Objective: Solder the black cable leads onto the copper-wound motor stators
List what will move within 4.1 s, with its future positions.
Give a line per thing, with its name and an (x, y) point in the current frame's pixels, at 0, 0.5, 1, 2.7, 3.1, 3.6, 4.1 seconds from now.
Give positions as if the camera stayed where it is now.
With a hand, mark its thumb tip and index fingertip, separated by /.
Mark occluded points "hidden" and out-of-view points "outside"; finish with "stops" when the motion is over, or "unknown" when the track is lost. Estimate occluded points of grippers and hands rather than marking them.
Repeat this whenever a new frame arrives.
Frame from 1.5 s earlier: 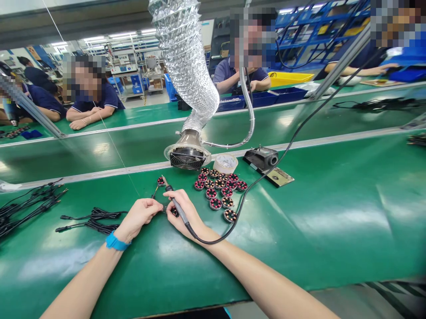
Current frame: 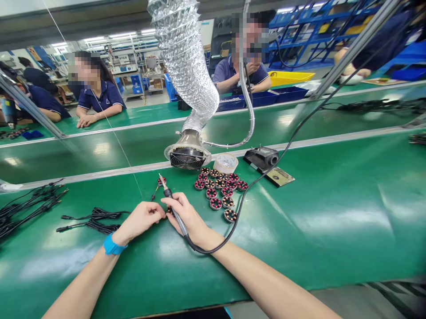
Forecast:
grey soldering iron: (175, 211) (178, 208) (190, 205) (199, 194) (189, 205) (181, 203) (176, 213)
black cable bundle with stators attached: (103, 220) (100, 222) (98, 229) (139, 170) (130, 177) (75, 153) (71, 161)
thin solder wire: (126, 161) (123, 163) (119, 169) hidden (94, 157) (106, 160) (118, 162)
left hand: (167, 212)/(165, 219) (167, 203)/(167, 208) (151, 190)/(157, 188) (159, 135)/(150, 132) (128, 167)/(119, 175) (108, 154)/(104, 147) (136, 207)/(136, 202)
right hand: (172, 213)/(161, 201) (175, 211)/(165, 196) (182, 196)/(175, 189) (190, 191)/(185, 183) (183, 198)/(175, 192) (175, 207)/(172, 200) (168, 213)/(165, 206)

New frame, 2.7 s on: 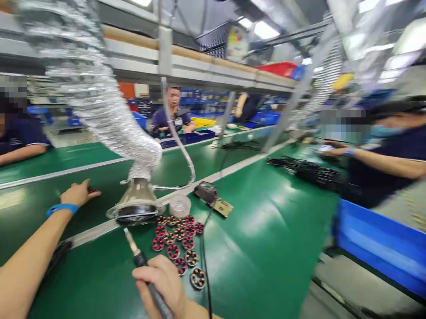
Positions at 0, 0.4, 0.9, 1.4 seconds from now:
grey soldering iron: (152, 285) (141, 316) (128, 313) outside
black cable bundle with stators attached: (61, 252) (38, 277) outside outside
thin solder wire: hidden outside outside (2, 265)
left hand: (99, 187)/(86, 184) (36, 257)/(10, 280) outside outside
right hand: (140, 285)/(132, 274) (131, 301)/(116, 302) outside/(114, 312) outside

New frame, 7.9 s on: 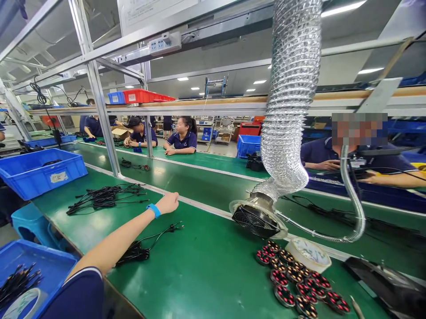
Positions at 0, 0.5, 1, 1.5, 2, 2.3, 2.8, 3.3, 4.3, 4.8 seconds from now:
grey soldering iron: hidden outside outside outside outside (265, 297) (228, 250) (231, 254) stops
black cable bundle: (133, 253) (119, 254) (156, 252) (163, 251) (148, 242) (149, 241) (149, 237) stops
copper-wound motor stator: (306, 308) (306, 308) (306, 308) outside outside (245, 281) (217, 243) stops
thin solder wire: hidden (155, 205) (180, 215) (186, 222) (171, 208) (175, 203) (181, 194) (194, 205) (193, 204) (197, 202)
left hand: (176, 200)/(176, 203) (172, 228)/(168, 226) (195, 253)/(191, 250) (199, 273)/(198, 269) (186, 250)/(184, 245) (187, 253)/(185, 253) (202, 224)/(201, 231) (219, 238)/(210, 243) (219, 230)/(212, 233) (221, 238)/(213, 240)

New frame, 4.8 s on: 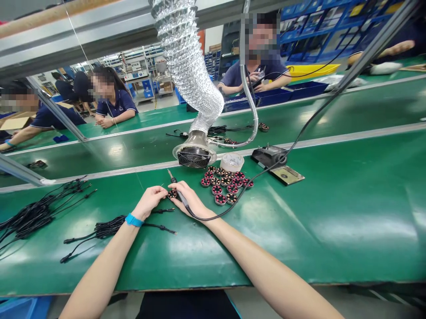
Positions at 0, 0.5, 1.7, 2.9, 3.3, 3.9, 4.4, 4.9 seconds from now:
grey soldering iron: (180, 196) (181, 194) (184, 191) (184, 193) (185, 192) (184, 192) (183, 195) (196, 185)
thin solder wire: (136, 172) (131, 159) (131, 160) (136, 159) (134, 156) (141, 155) (133, 161) (133, 162)
left hand: (169, 191)/(165, 196) (171, 196)/(169, 200) (166, 192)/(165, 198) (170, 196)/(169, 205) (169, 195)/(167, 199) (172, 201)/(170, 205) (171, 196)/(168, 201) (168, 191)/(167, 195)
right hand: (173, 199)/(168, 188) (174, 198)/(169, 187) (175, 196)/(171, 184) (173, 195)/(171, 182) (173, 195)/(173, 183) (171, 194)/(170, 184) (173, 194)/(169, 186) (183, 181)/(180, 183)

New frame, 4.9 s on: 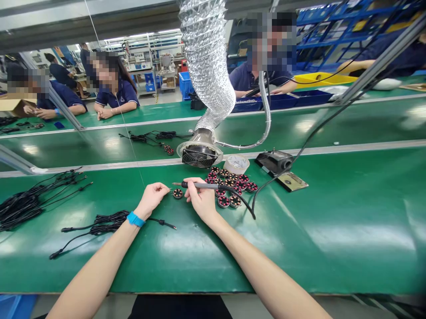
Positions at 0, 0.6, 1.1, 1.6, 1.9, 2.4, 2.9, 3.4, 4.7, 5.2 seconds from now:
grey soldering iron: (202, 185) (199, 192) (197, 195) (198, 195) (198, 194) (199, 192) (191, 189) (180, 193) (200, 195) (199, 195)
right hand: (189, 180)/(184, 182) (184, 188)/(178, 189) (184, 191)/(177, 192) (185, 191)/(178, 192) (185, 190)/(179, 192) (186, 189)/(180, 189) (181, 184)/(175, 181) (174, 189)/(166, 180) (185, 191)/(180, 194) (184, 191)/(180, 194)

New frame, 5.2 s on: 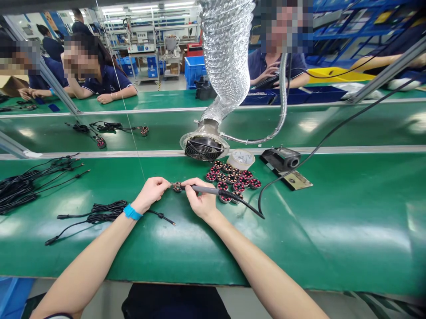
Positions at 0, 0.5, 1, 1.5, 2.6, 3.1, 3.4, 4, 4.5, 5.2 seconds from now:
grey soldering iron: (202, 189) (205, 188) (204, 188) (205, 188) hidden hidden hidden (184, 190) (188, 188) (208, 193)
black cable bundle: (106, 212) (106, 212) (106, 212) (107, 212) (161, 216) (143, 214) (133, 214) (107, 212) stops
thin solder wire: (137, 151) (137, 151) (138, 152) (138, 153) hidden hidden hidden (135, 140) (138, 145) (140, 148)

